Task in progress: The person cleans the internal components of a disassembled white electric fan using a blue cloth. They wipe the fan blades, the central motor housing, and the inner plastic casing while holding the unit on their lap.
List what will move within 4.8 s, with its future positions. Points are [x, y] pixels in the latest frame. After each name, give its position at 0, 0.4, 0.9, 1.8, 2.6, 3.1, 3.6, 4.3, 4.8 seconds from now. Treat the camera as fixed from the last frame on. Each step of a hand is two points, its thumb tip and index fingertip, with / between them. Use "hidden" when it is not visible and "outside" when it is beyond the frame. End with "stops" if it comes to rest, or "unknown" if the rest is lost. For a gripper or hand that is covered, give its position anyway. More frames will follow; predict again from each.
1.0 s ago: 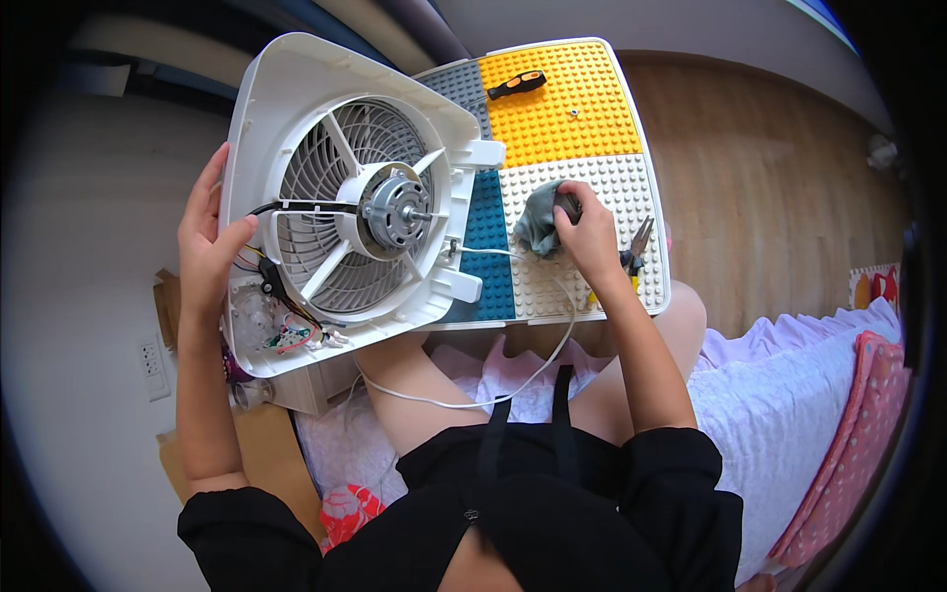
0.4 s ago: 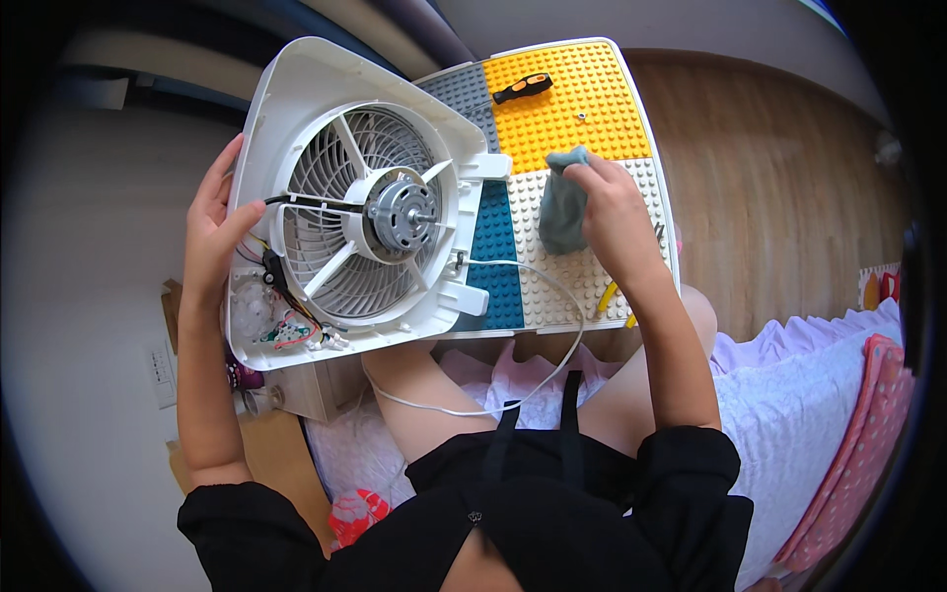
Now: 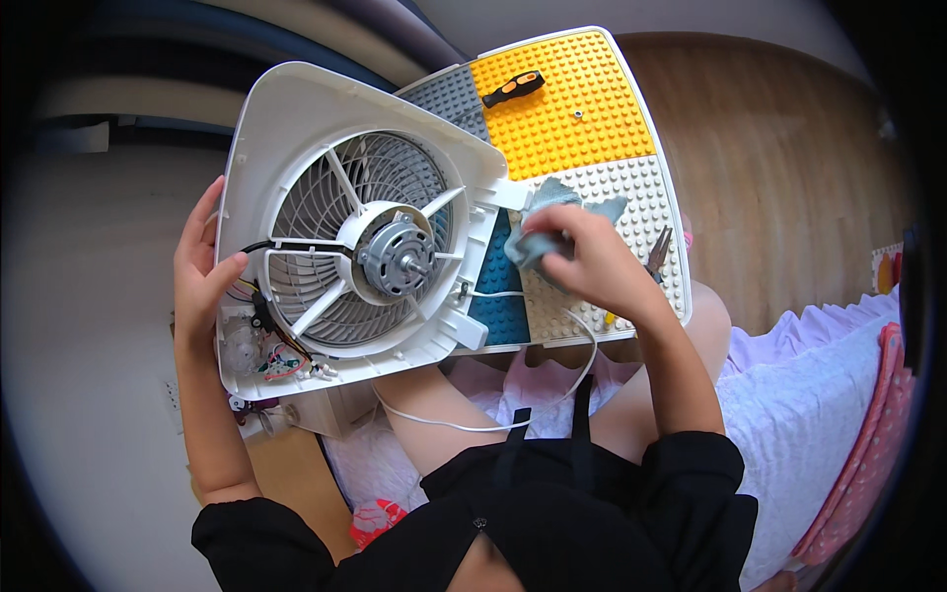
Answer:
white electric fan housing with motor: [360, 241] [353, 239] [364, 230] [388, 254] stops
blue cloth: [550, 222] [523, 234] [524, 233] [521, 251] [508, 232] [515, 223] [512, 226] [511, 228] [532, 215]
black and orange screwdriver: [500, 95] [500, 95] [500, 95] [500, 95] [573, 112] [526, 270] [529, 266] [535, 260] [643, 278]
left hand: [241, 255]/[222, 179] [235, 241]/[217, 179] [264, 183]/[242, 129] [437, 214]/[440, 214] [428, 208]/[425, 204] [435, 220]/[431, 210] [379, 100]/[429, 12] [482, 183]/[476, 178] [509, 166]/[506, 152]
right hand: [547, 249]/[535, 227] [462, 236]/[452, 220] [431, 225]/[425, 212] [445, 231]/[442, 212] [580, 149]/[587, 134] [537, 301]/[538, 276] [545, 293]/[542, 261] [549, 289]/[549, 253] [647, 317]/[647, 282]

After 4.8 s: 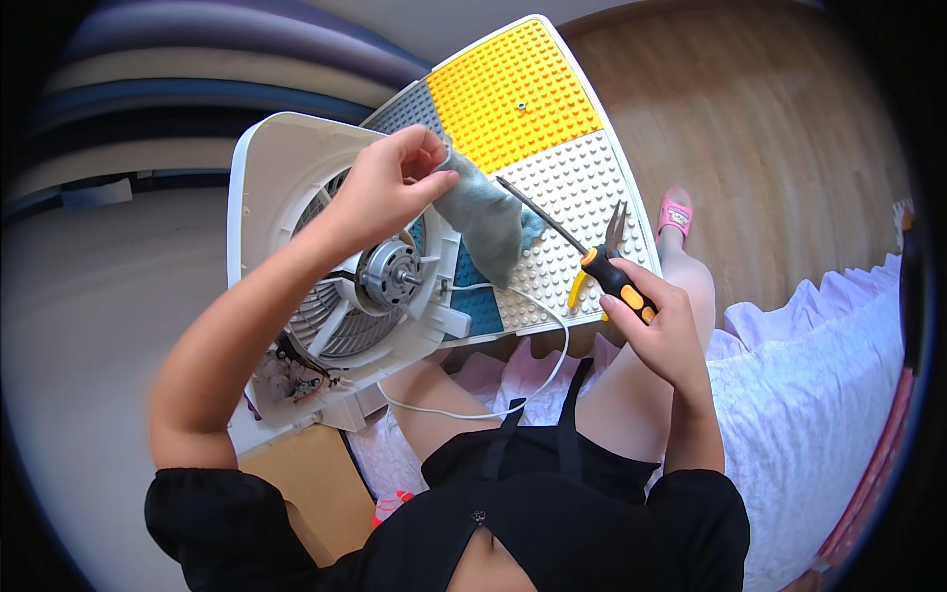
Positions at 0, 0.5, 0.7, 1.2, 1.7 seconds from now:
white electric fan housing with motor: [352, 271] [352, 271] [352, 271] [354, 261] [354, 250]
blue cloth: [485, 216] [500, 217] [515, 229] [495, 224] [483, 217]
black and orange screwdriver: [596, 263] [572, 286] [560, 295] [479, 267] [460, 246]
left hand: [446, 178]/[443, 165] [399, 269]/[413, 242] [215, 199]/[177, 133] [269, 176]/[246, 126] [267, 182]/[246, 134]
right hand: [605, 303]/[607, 267] [577, 324]/[574, 283] [574, 324]/[567, 284] [501, 290]/[501, 271] [480, 265]/[476, 247]

